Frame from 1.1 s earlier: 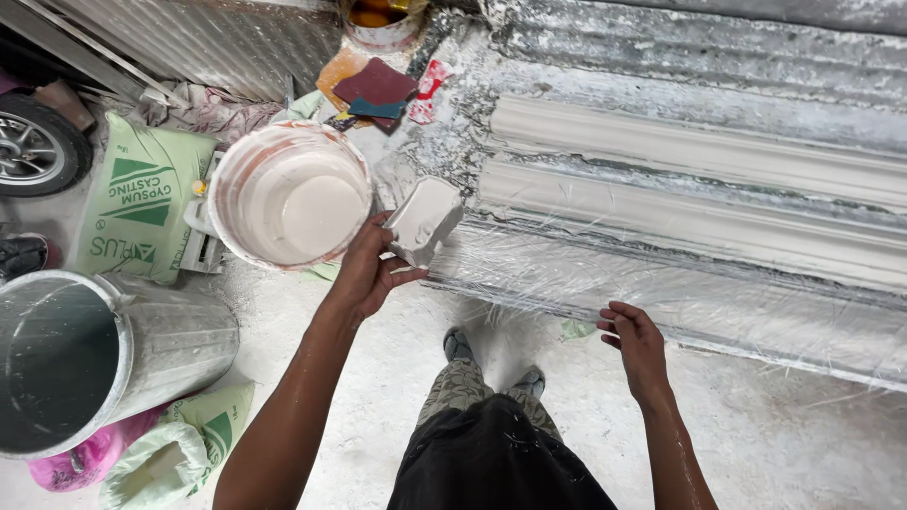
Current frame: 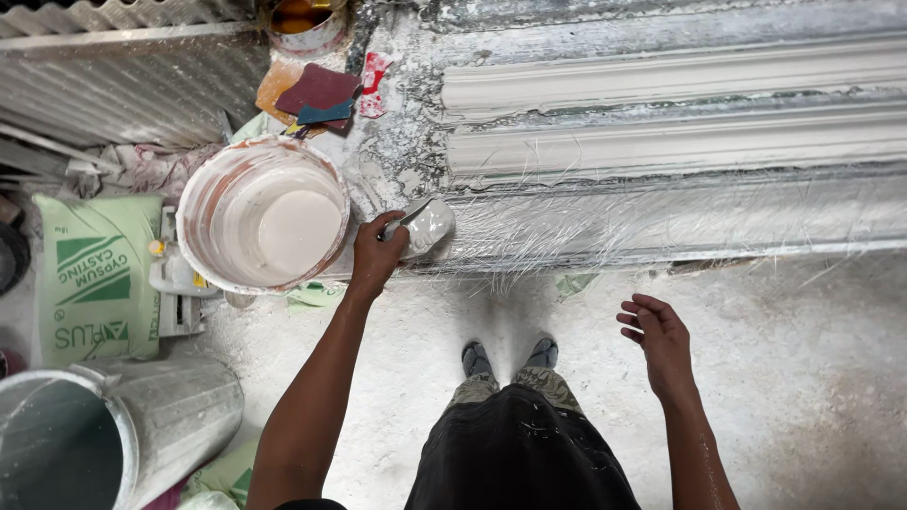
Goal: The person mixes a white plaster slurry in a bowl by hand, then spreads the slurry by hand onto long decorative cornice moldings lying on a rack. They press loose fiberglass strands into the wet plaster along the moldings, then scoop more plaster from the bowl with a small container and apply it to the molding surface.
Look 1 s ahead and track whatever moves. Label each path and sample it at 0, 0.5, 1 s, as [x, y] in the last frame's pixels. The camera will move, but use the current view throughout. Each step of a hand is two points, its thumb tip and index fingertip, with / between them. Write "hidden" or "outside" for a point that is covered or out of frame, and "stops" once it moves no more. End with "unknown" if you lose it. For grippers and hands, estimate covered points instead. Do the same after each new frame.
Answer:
small plastic scoop container: [424, 228] [512, 216] [661, 196]
left hand: [405, 229]/[405, 214] [491, 211]/[490, 198] [649, 191]/[642, 174]
right hand: [643, 310]/[635, 298] [698, 347]/[690, 334] [834, 381]/[820, 366]

